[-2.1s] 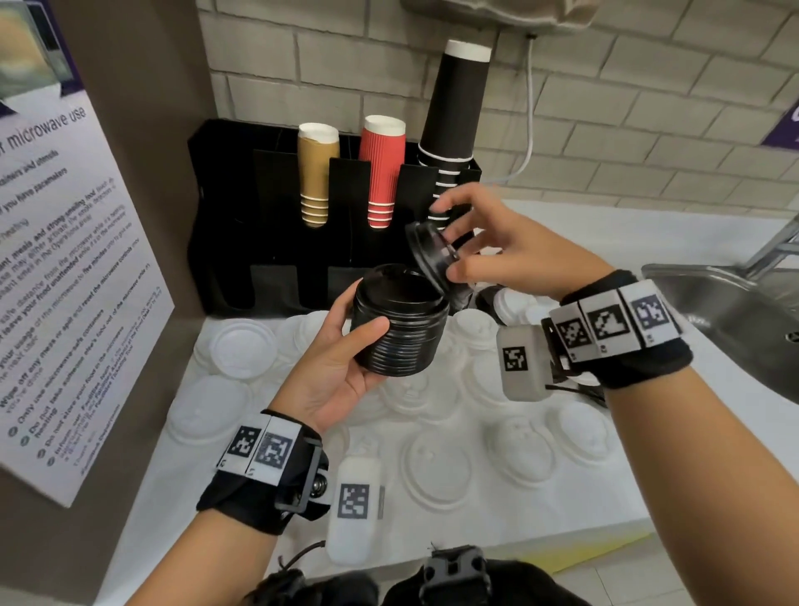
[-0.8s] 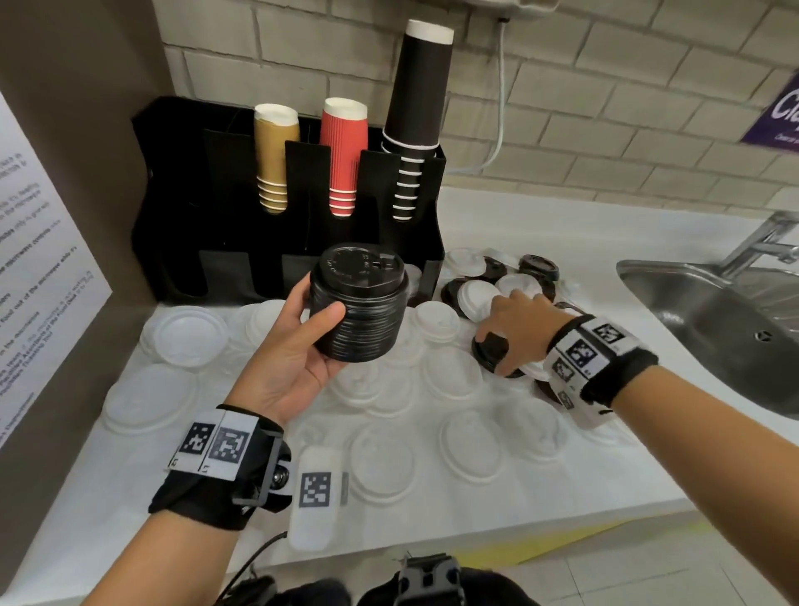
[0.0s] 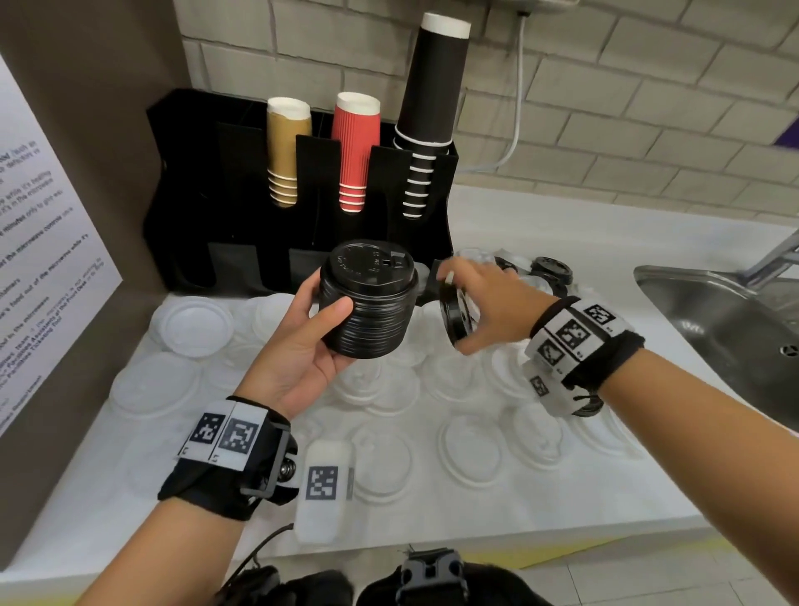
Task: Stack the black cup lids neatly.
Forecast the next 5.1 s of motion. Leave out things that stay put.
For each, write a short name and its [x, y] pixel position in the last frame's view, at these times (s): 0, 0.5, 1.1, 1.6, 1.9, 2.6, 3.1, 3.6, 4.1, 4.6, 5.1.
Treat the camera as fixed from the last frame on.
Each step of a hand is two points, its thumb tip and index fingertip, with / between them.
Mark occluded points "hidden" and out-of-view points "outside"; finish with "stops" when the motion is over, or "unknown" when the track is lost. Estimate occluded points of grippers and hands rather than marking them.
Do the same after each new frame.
stack of black cup lids: [367, 301] [384, 312] [402, 313] [403, 300] [415, 304] [429, 310] [440, 315] [436, 308] [412, 301] [386, 286] [380, 273]
black cup lid: [454, 310] [414, 265] [413, 276] [408, 264] [419, 269] [436, 275] hidden hidden hidden hidden hidden
black cup lid: hidden hidden hidden [578, 391] [579, 396] [523, 273] [465, 276] [458, 270] [421, 263] [396, 248] [389, 237]
left hand: [349, 301]/[346, 267] [380, 309]/[369, 265] [388, 320]/[381, 272] [381, 307]/[379, 264] [392, 309]/[393, 266] [416, 314]/[408, 271] [432, 325]/[423, 272] [423, 315]/[416, 270] [390, 310]/[388, 265] [368, 293]/[362, 252] [369, 278]/[358, 240]
right hand: [452, 350]/[437, 281] [414, 294]/[407, 224] [412, 301]/[397, 236] [562, 336]/[575, 328] [568, 404]/[580, 365] [510, 291]/[509, 234] [458, 292]/[442, 229] [455, 300]/[439, 227] [508, 242]/[503, 238] [502, 294]/[502, 287] [450, 301]/[458, 276]

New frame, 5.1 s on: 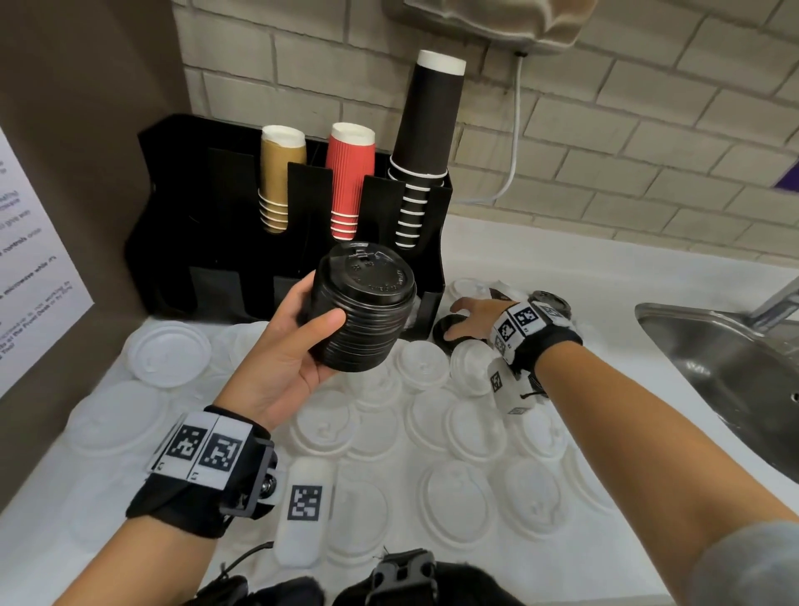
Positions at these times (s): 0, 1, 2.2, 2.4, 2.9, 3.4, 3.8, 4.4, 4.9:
stack of black cup lids: [360, 309] [366, 317] [370, 320] [375, 322] [380, 325] [386, 334] [399, 334] [406, 328] [405, 330]
black cup lid: [451, 331] [375, 278] [374, 283] [378, 285] [383, 286] hidden hidden hidden hidden
black cup lid: hidden [536, 364] [544, 372] [543, 373] [466, 293] [405, 290] [420, 292] stops
left hand: [345, 315]/[341, 271] [360, 323]/[350, 277] [350, 328]/[347, 285] [357, 329]/[355, 288] [361, 335]/[358, 290] [377, 348]/[371, 299] [387, 341]/[382, 297] stops
right hand: [441, 336]/[451, 309] [387, 295]/[397, 257] [525, 375]/[548, 344] [531, 388]/[545, 348] [455, 320]/[474, 257] [405, 308]/[394, 259] [412, 318]/[405, 266] [587, 353]/[609, 346] [614, 387]/[627, 380]

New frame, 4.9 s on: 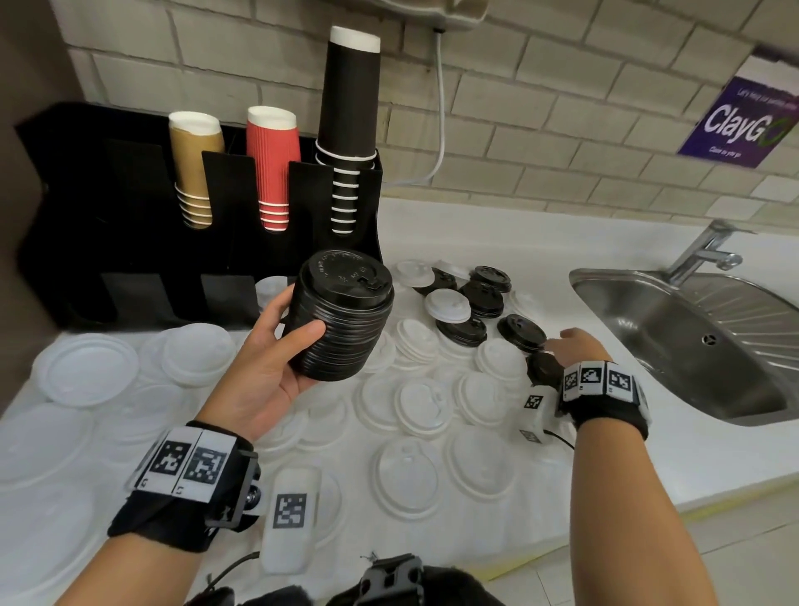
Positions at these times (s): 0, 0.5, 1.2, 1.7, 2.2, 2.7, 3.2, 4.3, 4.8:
stack of black cup lids: [340, 316] [330, 321] [327, 341] [319, 335] [312, 328] [314, 313] [299, 296] [314, 313] [328, 323]
black cup lid: [348, 276] [338, 281] [320, 302] hidden hidden hidden hidden hidden hidden
black cup lid: [544, 369] [542, 375] [363, 310] [310, 297] [262, 285] [267, 257] [291, 249] [306, 268] hidden
black cup lid: [464, 331] [464, 331] hidden hidden hidden hidden [464, 331] [366, 275] [355, 282]
left hand: [315, 328]/[315, 284] [307, 335]/[304, 287] [315, 354]/[300, 303] [308, 351]/[303, 294] [289, 344]/[290, 295] [291, 325]/[291, 279] [271, 312]/[267, 271] [307, 327]/[289, 277] [316, 341]/[303, 290]
right hand: [548, 349]/[560, 341] [538, 372]/[544, 364] [359, 308]/[376, 243] [330, 308]/[335, 237] [305, 311]/[321, 229] [303, 293]/[313, 218] [455, 329]/[479, 300] [362, 298]/[369, 238] [351, 305]/[339, 256]

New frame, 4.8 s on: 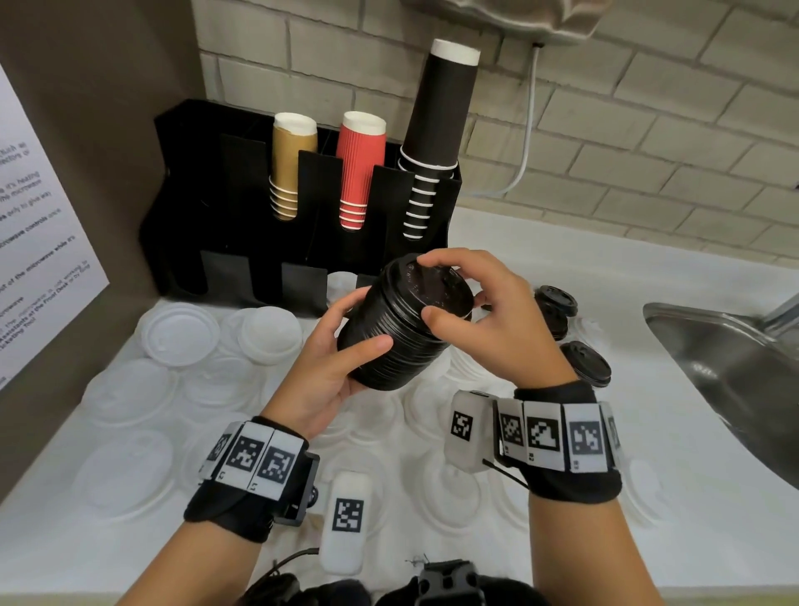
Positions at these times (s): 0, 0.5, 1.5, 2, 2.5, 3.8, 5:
stack of black cup lids: [398, 325] [399, 314] [396, 305] [406, 319] [414, 324] [376, 299] [407, 299]
black cup lid: [429, 289] [417, 275] [411, 266] hidden hidden hidden hidden
black cup lid: [587, 364] [579, 348] [559, 308] [456, 283] [451, 291] [395, 259] hidden
black cup lid: [554, 321] [554, 321] [554, 321] [554, 321] [554, 321] [536, 317] [450, 257]
left hand: [386, 341]/[379, 290] [379, 330]/[368, 282] [376, 318]/[364, 277] [395, 340]/[385, 287] [401, 347]/[393, 290] [352, 318]/[344, 274] [396, 319]/[384, 268]
right hand: [426, 311]/[421, 262] [506, 259]/[515, 226] [537, 317]/[549, 288] [437, 305]/[467, 235] [437, 316]/[457, 222] [530, 303]/[540, 292] [442, 281]/[435, 229]

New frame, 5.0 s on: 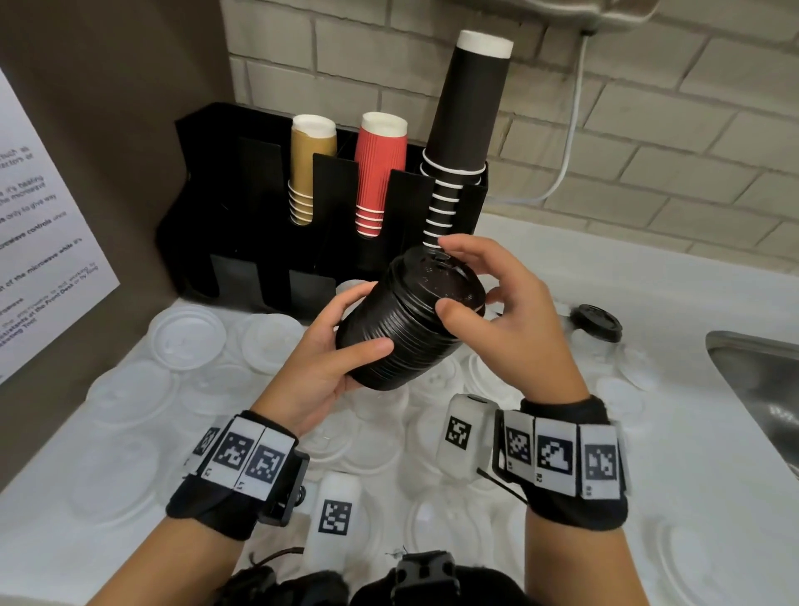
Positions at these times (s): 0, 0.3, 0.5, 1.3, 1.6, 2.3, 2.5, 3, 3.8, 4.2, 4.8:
stack of black cup lids: [404, 321] [407, 321] [411, 320] [373, 293] [376, 295] [381, 298] [379, 299] [380, 296] [384, 304] [357, 278] [358, 279]
black cup lid: [439, 282] [440, 283] [442, 280] [386, 250] [390, 251] [394, 251] [379, 250] [359, 241] hidden hidden hidden
black cup lid: hidden hidden hidden [520, 322] [526, 329] [447, 256] [427, 257] [415, 249] [406, 259] [371, 235] [373, 238]
black cup lid: [597, 322] [597, 322] [597, 322] [597, 322] [597, 322] [597, 322] [597, 322] [597, 322] [597, 322] [589, 324] [581, 326]
left hand: [388, 344]/[383, 285] [385, 341]/[381, 287] [387, 340]/[385, 286] [343, 312]/[340, 269] [347, 314]/[343, 271] [362, 318]/[355, 273] [360, 317]/[355, 272] [353, 314]/[349, 272] [365, 321]/[360, 277] [328, 300]/[321, 259] [331, 302]/[322, 259]
right hand: [440, 305]/[437, 245] [432, 312]/[451, 238] [432, 314]/[457, 229] [508, 328]/[534, 325] [500, 332]/[534, 332] [449, 286]/[463, 222] [423, 286]/[434, 222] [409, 263]/[411, 208] [395, 284]/[387, 225] [573, 235]/[580, 241] [564, 338]/[579, 312]

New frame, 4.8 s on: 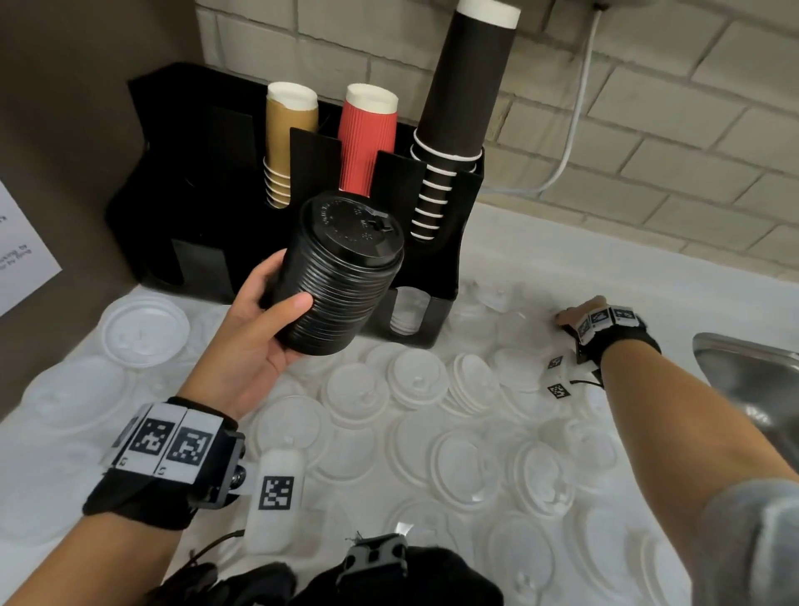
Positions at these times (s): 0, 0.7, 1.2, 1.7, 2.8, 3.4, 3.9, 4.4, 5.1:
stack of black cup lids: [337, 275] [326, 278] [263, 301] [190, 306] outside outside outside outside [12, 208]
black cup lid: [355, 229] [341, 228] [259, 239] hidden hidden hidden hidden hidden hidden
black cup lid: [572, 326] [581, 235] [288, 241] [183, 242] outside outside outside outside outside
left hand: [304, 301]/[297, 250] [293, 305]/[285, 254] [235, 331]/[227, 270] [144, 342]/[158, 274] outside outside outside outside outside/[18, 202]
right hand: [554, 338]/[570, 311] [589, 204]/[604, 208] [276, 251]/[309, 213] [181, 271]/[169, 215] [50, 549]/[5, 469] [249, 390]/[212, 315] [90, 435]/[60, 370] [40, 440]/[40, 370] [177, 297]/[160, 242]

